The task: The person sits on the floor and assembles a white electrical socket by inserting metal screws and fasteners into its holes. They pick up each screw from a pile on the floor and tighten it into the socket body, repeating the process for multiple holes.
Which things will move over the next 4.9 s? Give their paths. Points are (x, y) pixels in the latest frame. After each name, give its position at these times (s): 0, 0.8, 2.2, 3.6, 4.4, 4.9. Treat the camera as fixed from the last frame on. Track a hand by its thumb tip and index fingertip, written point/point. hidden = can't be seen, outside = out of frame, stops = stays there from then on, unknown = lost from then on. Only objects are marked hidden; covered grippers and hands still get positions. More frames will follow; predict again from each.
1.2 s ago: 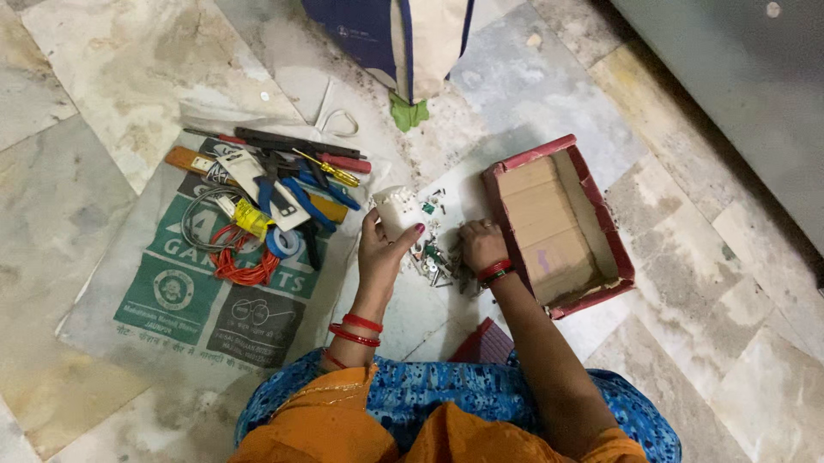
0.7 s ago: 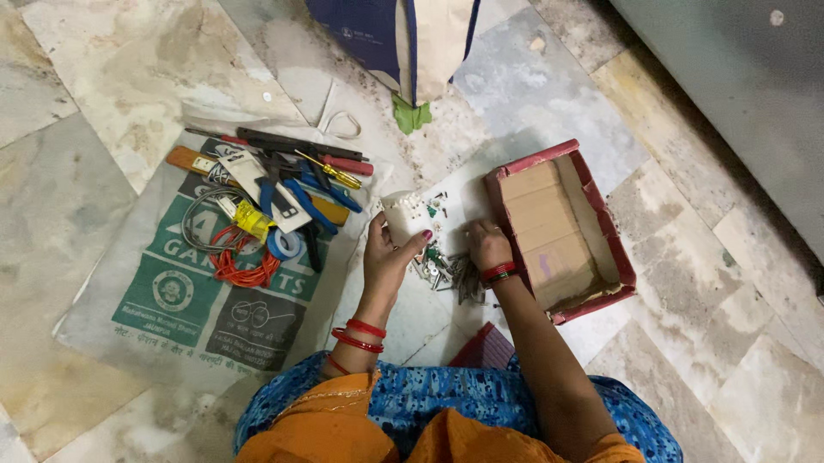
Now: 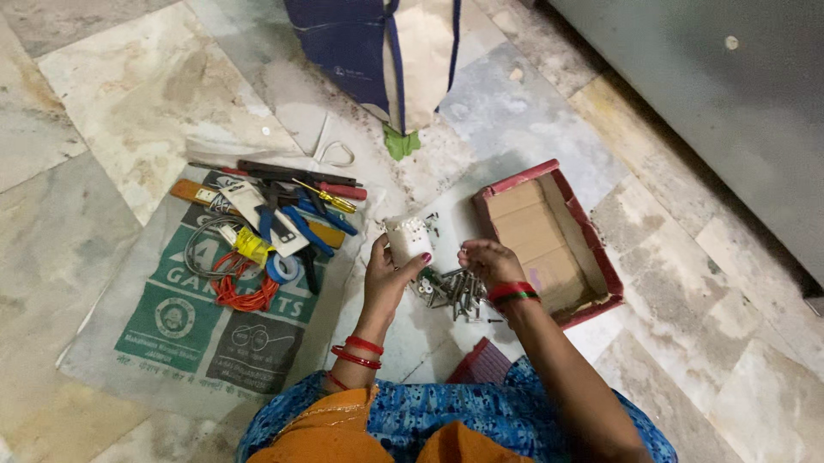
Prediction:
white socket block: (409, 242) (446, 266) (409, 245) (454, 280) stops
small metal screw: (462, 250) (475, 275) hidden hidden hidden hidden
small metal screw: hidden hidden (456, 253) (469, 285) hidden hidden
left hand: (425, 257)/(403, 232) (459, 293)/(427, 251) (422, 264)/(399, 238) (458, 304)/(452, 271) stops
right hand: (474, 250)/(469, 243) (498, 278)/(493, 271) (461, 245)/(458, 240) (471, 291)/(473, 279) (471, 295)/(469, 284) (470, 296)/(470, 286)

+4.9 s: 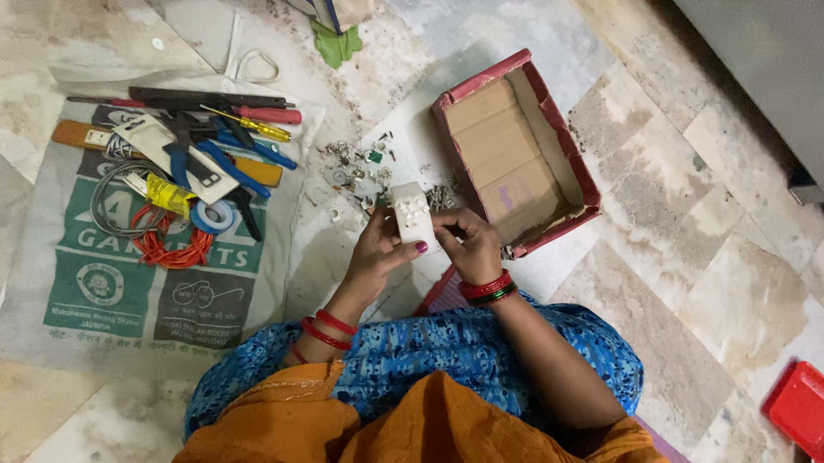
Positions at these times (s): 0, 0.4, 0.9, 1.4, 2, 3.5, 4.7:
small metal screw: hidden hidden hidden (435, 217) (435, 219) (443, 219) (437, 234)
left hand: (421, 246)/(412, 207) (422, 255)/(410, 207) (425, 259)/(410, 202) (417, 252)/(406, 203) (422, 253)/(410, 203) (427, 253)/(406, 203) (429, 247)/(388, 196)
right hand: (436, 229)/(434, 219) (436, 229)/(434, 216) (435, 229)/(436, 214) (439, 222)/(442, 214) (435, 224)/(437, 218) (454, 228)/(451, 215) (444, 241)/(442, 229)

